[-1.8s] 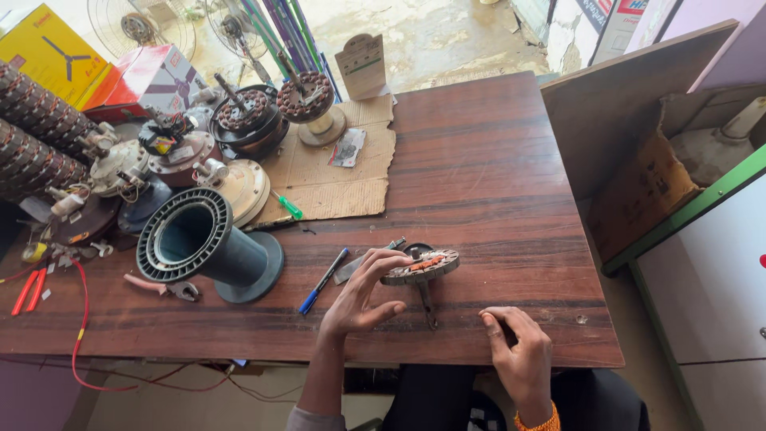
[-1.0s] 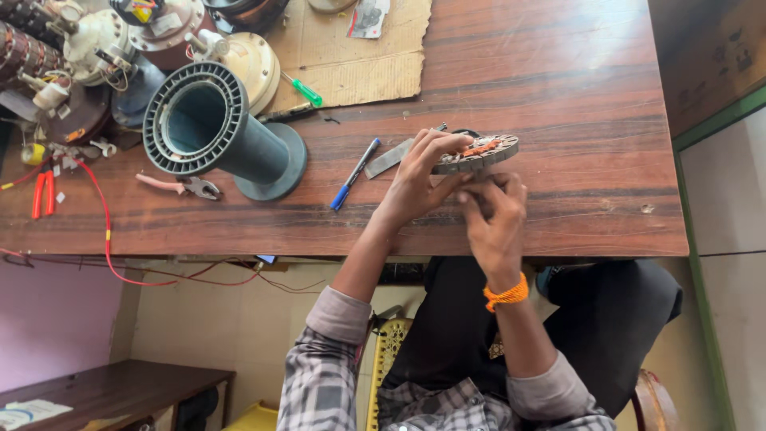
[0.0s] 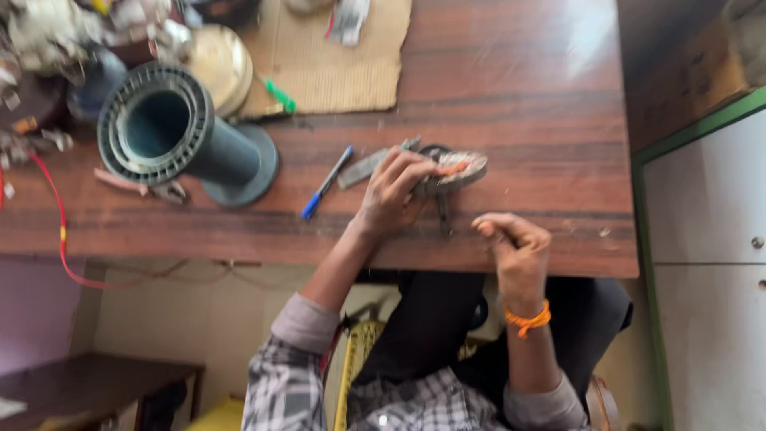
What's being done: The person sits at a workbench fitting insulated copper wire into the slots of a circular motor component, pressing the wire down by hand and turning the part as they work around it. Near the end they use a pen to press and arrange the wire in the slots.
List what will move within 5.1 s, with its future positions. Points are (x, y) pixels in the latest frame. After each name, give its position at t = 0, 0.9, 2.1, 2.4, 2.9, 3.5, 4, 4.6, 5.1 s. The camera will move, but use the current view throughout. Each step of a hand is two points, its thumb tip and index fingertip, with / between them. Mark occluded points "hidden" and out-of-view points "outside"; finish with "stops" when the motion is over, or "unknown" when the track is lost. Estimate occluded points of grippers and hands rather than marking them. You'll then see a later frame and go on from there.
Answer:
left hand: (428, 190)/(435, 171) (430, 193)/(441, 170) (448, 197)/(443, 171) (449, 192)/(444, 170) (449, 192)/(442, 171) (450, 191)/(444, 171) (452, 192)/(446, 170) (435, 151)/(429, 121) (439, 174)/(443, 173)
right hand: (481, 225)/(476, 225) (475, 201)/(461, 193) (473, 177)/(454, 159) (473, 183)/(454, 170) (474, 138)/(466, 139) (448, 154)/(451, 151) (473, 150)/(488, 146) (442, 112)/(457, 107) (465, 145)/(478, 146)

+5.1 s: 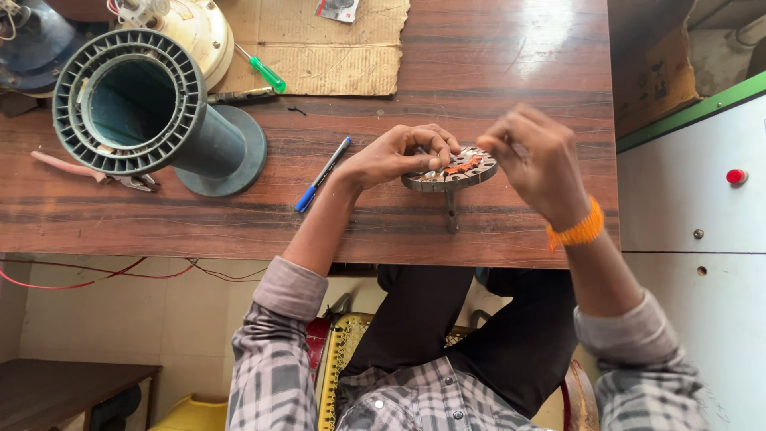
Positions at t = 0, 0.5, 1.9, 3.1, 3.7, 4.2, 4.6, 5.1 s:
left hand: (441, 168)/(443, 167) (441, 172)/(446, 168) (447, 187)/(450, 166) (451, 188)/(453, 166) (457, 190)/(455, 163) (457, 155)/(457, 152) (449, 167)/(451, 159) (448, 169)/(452, 167)
right hand: (474, 141)/(485, 142) (456, 204)/(457, 203) (477, 210)/(472, 203) (490, 190)/(473, 181) (485, 174)/(465, 160) (483, 165)/(471, 149) (469, 186)/(467, 178) (456, 201)/(459, 199)

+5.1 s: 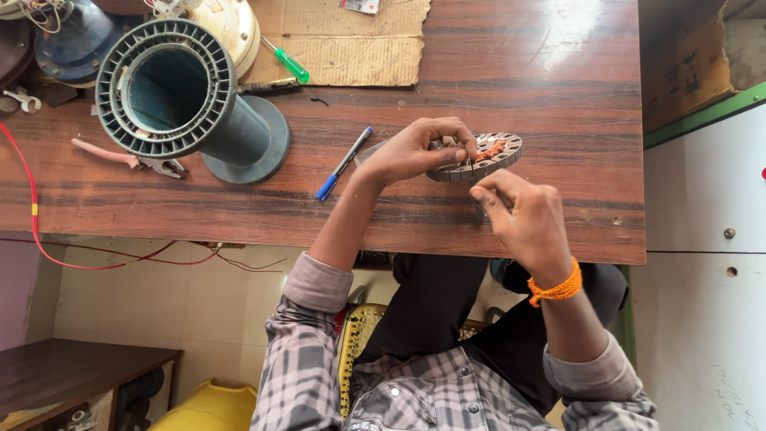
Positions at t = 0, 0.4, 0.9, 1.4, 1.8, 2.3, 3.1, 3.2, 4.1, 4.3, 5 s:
thin copper winding wire: (488, 152) (487, 151) (489, 148) (483, 158) (485, 159) (474, 159) (480, 159) (484, 158) (487, 153) (494, 151) (488, 159)
left hand: (469, 158)/(474, 157) (471, 156)/(467, 151) (472, 174)/(489, 150) (463, 182)/(465, 153) (462, 181)/(468, 154) (470, 166)/(462, 129) (466, 162)/(470, 157) (466, 164)/(470, 158) (479, 188)/(481, 152) (475, 182)/(491, 150) (468, 184)/(477, 159)
right hand: (477, 190)/(480, 188) (485, 200)/(481, 194) (490, 198)/(486, 191) (486, 188)/(486, 181) (494, 170)/(495, 165) (476, 130)/(481, 128) (468, 181)/(474, 170) (470, 187)/(477, 178) (481, 199)/(477, 199) (491, 203)/(487, 198) (498, 170)/(493, 166)

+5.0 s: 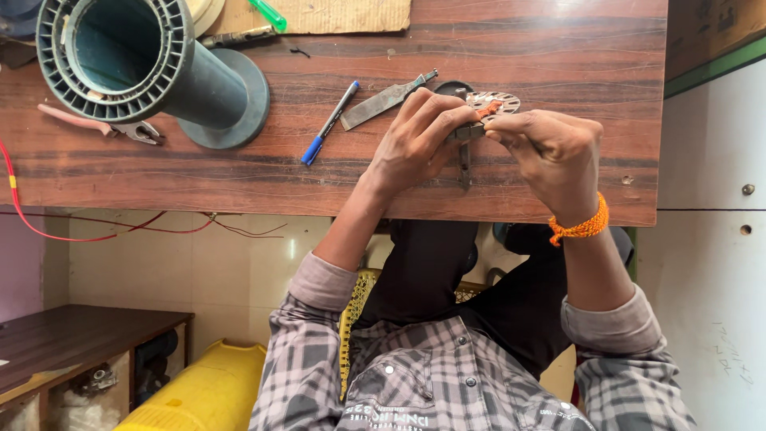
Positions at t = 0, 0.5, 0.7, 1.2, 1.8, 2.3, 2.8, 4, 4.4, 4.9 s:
round slotted motor stator with shaft: (481, 114) (485, 113) (486, 114) (480, 115) (481, 111) (464, 117) (473, 114) (483, 116) stops
thin copper winding wire: (486, 111) (490, 110) (490, 109) (490, 107) (489, 104) (469, 115) (483, 111) (490, 111) stops
left hand: (465, 140)/(474, 111) (469, 143)/(473, 103) (470, 143)/(473, 104) (468, 139)/(471, 104) (482, 95)/(484, 82) (461, 116)/(464, 112) (462, 120)/(471, 112) (451, 138)/(473, 110) (466, 143)/(476, 111) (483, 96)/(483, 67)
right hand: (497, 123)/(491, 119) (498, 128)/(497, 121) (496, 125)/(495, 119) (488, 72)/(481, 73) (478, 68)/(486, 64) (465, 124)/(470, 111) (464, 146)/(469, 138) (502, 131)/(500, 125) (494, 93)/(493, 91) (473, 74)/(488, 67)

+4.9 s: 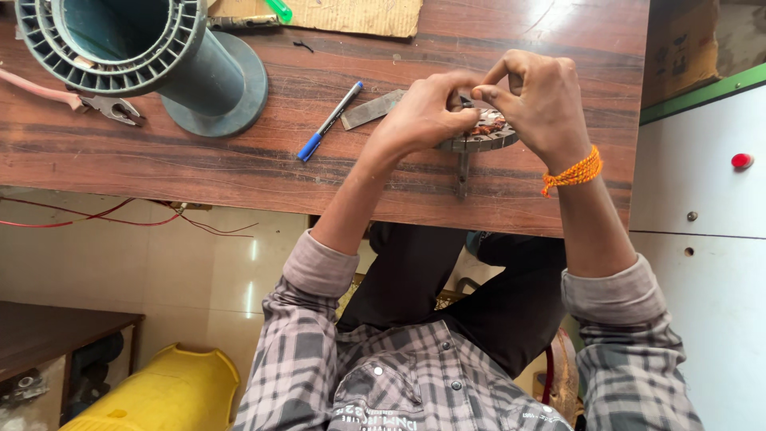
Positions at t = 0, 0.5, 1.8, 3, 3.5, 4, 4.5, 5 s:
left hand: (482, 110)/(481, 83) (466, 134)/(467, 128) (461, 152)/(469, 120) (490, 106)/(474, 69) (462, 129)/(468, 126) (473, 120)/(479, 114) (461, 150)/(477, 120) (455, 154)/(469, 126)
right hand: (474, 88)/(488, 83) (466, 157)/(474, 149) (495, 143)/(502, 138) (477, 80)/(490, 74) (471, 151)/(480, 144) (472, 173)/(468, 170) (495, 173)/(490, 168) (506, 173)/(507, 168)

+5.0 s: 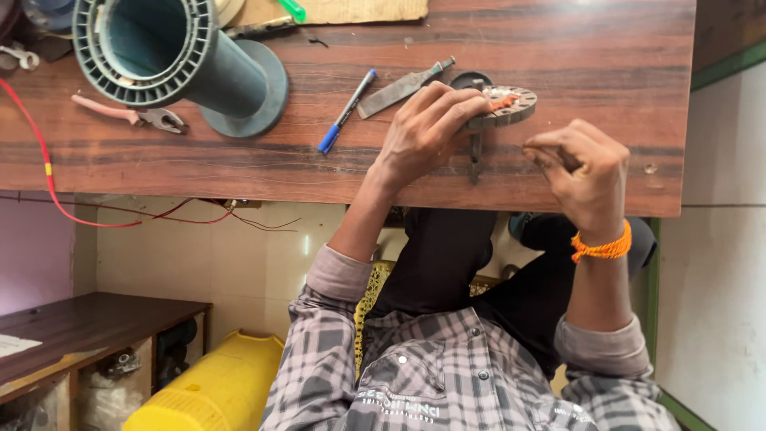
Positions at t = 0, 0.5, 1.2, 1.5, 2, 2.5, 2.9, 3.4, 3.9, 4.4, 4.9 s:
left hand: (475, 132)/(486, 101) (483, 128)/(492, 101) (501, 86)/(478, 47) (478, 100)/(484, 96) (486, 98)/(492, 92) (492, 130)/(503, 97) (494, 127)/(501, 94) (499, 127)/(505, 93) (511, 84)/(515, 80) (488, 103)/(492, 102) (431, 85)/(432, 79)
right hand: (531, 147)/(532, 142) (509, 104)/(511, 103) (496, 55)/(514, 50) (500, 91)/(511, 83) (489, 150)/(489, 146) (542, 140)/(536, 133) (531, 108)/(532, 104) (529, 77)/(528, 77) (495, 61)/(515, 54) (489, 140)/(498, 135) (505, 156)/(507, 160)

